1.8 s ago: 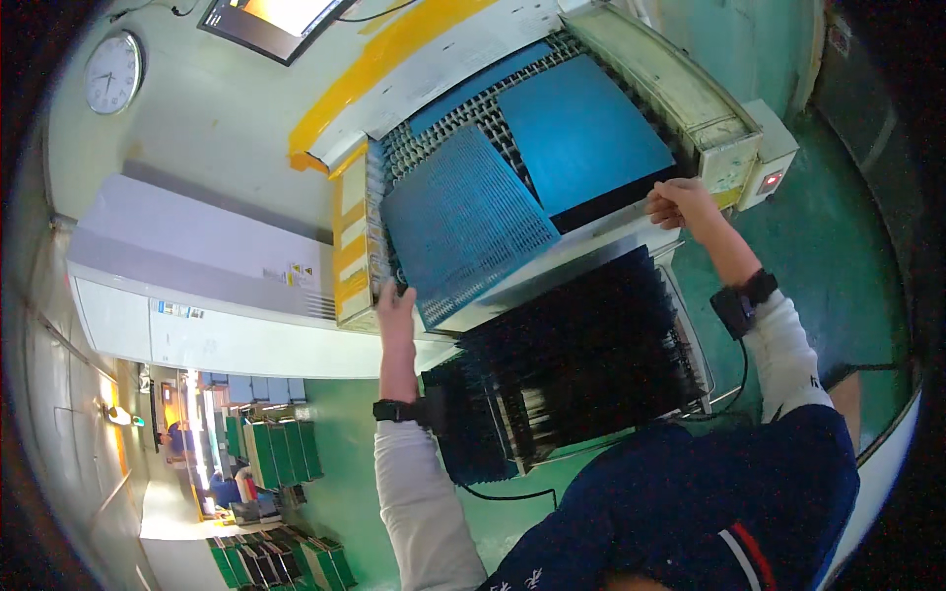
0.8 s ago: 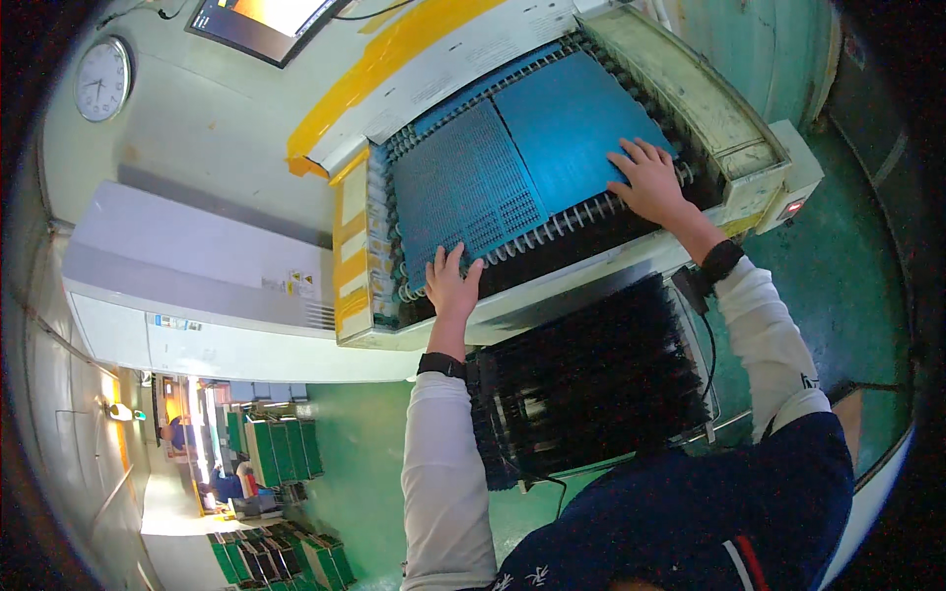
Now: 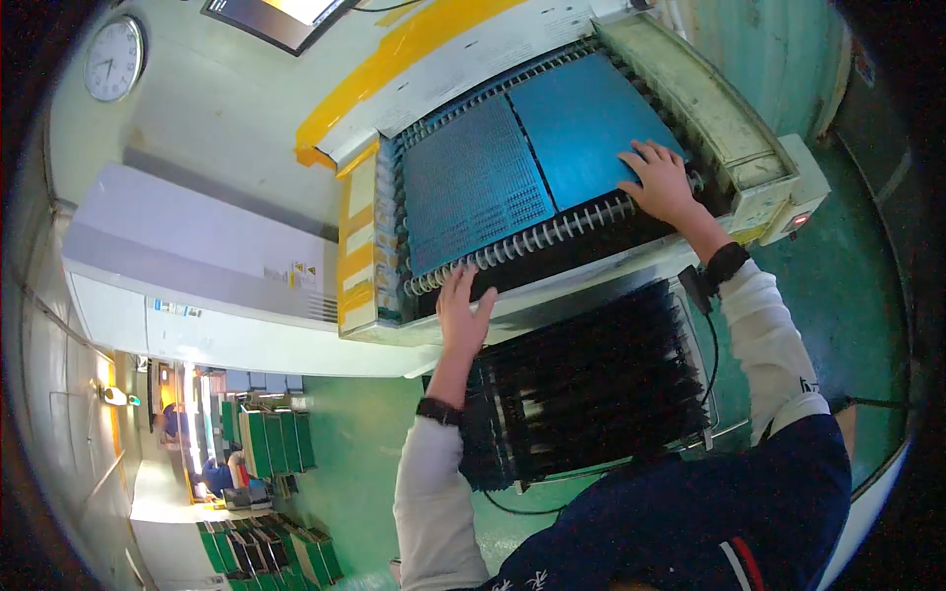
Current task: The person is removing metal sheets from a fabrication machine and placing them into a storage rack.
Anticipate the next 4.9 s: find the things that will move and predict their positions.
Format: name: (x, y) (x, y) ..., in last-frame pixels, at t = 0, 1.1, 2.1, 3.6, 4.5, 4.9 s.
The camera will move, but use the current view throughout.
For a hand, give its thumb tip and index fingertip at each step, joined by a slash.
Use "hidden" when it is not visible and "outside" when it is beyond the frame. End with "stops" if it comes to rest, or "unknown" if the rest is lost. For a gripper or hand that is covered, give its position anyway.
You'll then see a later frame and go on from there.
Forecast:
plain blue sheet: (590, 126) (585, 116) (563, 95) stops
large plain blue sheet: hidden hidden hidden (593, 441) (593, 441) (579, 470)
left hand: (491, 294)/(471, 268) (526, 496)/(531, 496) (534, 528)/(537, 527) (557, 547)/(562, 543) (559, 549)/(561, 549) (548, 544)/(548, 542)
right hand: (629, 184)/(628, 154) (623, 171)/(627, 142) (583, 480)/(575, 464) (610, 437)/(609, 409) (607, 450)/(607, 431) (596, 476)/(595, 457)

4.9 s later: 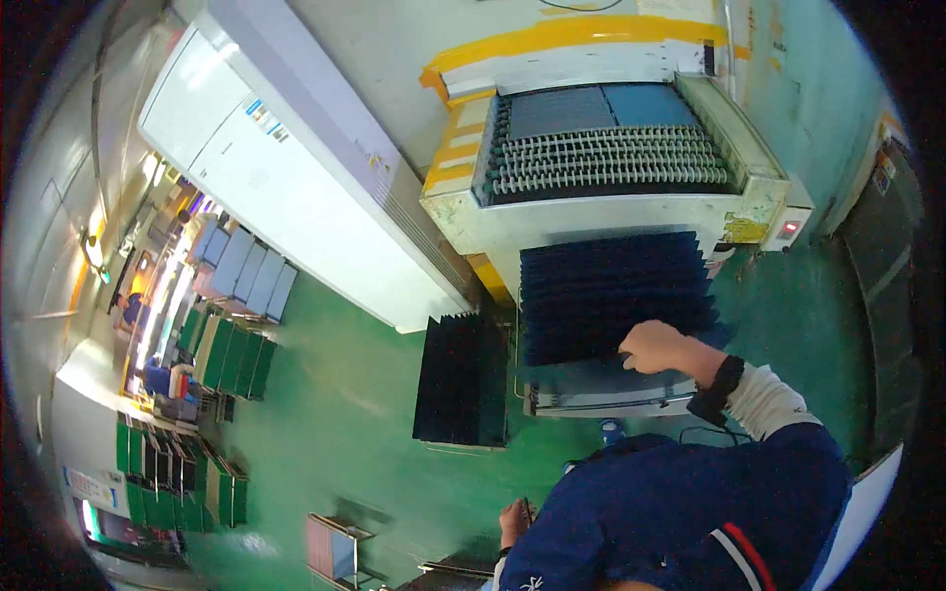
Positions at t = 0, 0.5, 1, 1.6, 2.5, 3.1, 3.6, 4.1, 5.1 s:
large plain blue sheet: (606, 372) (607, 270) (624, 170) (624, 161) (616, 145) (608, 149) (569, 171) stops
right hand: (629, 367)/(627, 352) (685, 250)/(684, 243) (669, 224)/(666, 224) (640, 231)/(636, 236) (631, 217)/(629, 222) (627, 219)/(620, 226) (609, 337)/(607, 339) (615, 377)/(613, 370) (620, 365)/(619, 350)

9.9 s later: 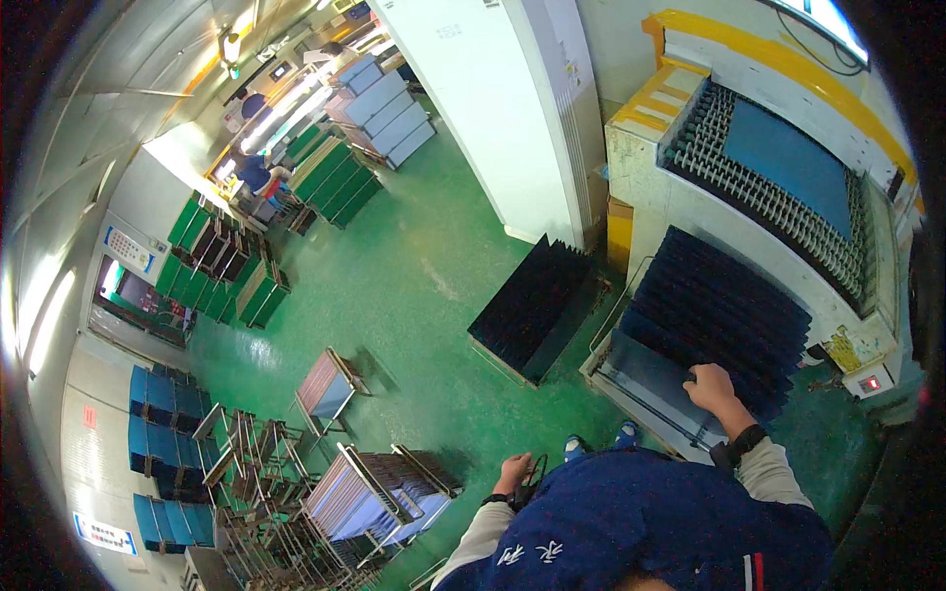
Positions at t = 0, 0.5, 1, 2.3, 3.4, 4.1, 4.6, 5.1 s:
large plain blue sheet: (665, 375) (665, 375) (665, 375) (665, 375) (675, 383) (737, 301) (781, 239) (796, 220)
right hand: (689, 385)/(695, 374) (687, 384)/(690, 380) (688, 387)/(690, 384) (687, 387)/(688, 377) (684, 388)/(687, 380) (789, 340)/(791, 333) (793, 294)/(789, 292) (781, 272)/(773, 275)

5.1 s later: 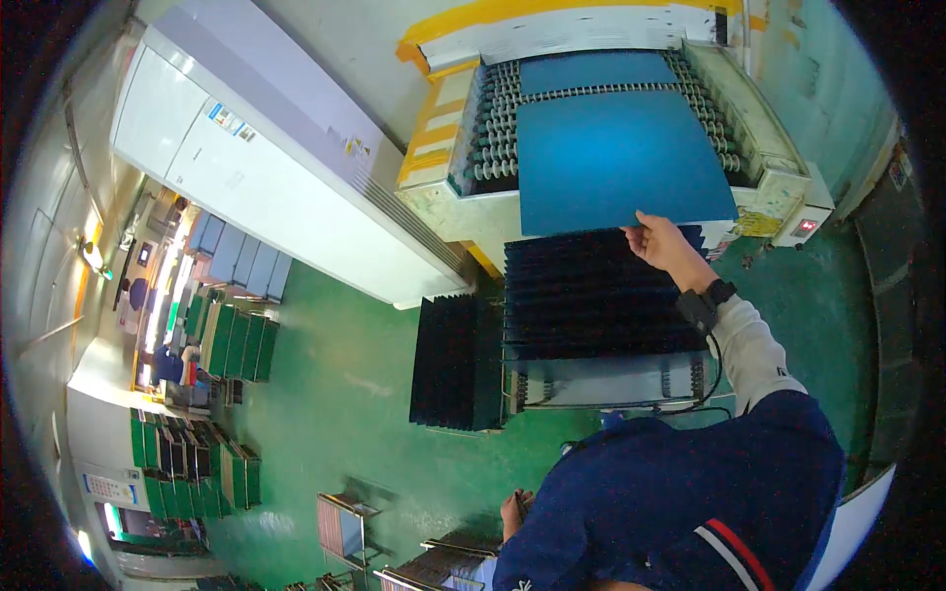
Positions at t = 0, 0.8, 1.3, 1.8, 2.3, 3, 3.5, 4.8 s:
large plain blue sheet: (621, 158) (603, 147) (542, 194) stops
right hand: (639, 212)/(633, 220) (629, 195)/(624, 203) (610, 238)/(608, 255) (596, 353)/(597, 346) (596, 369)/(594, 359) (598, 368)/(594, 358) (597, 380)/(595, 372) (610, 367)/(611, 355)

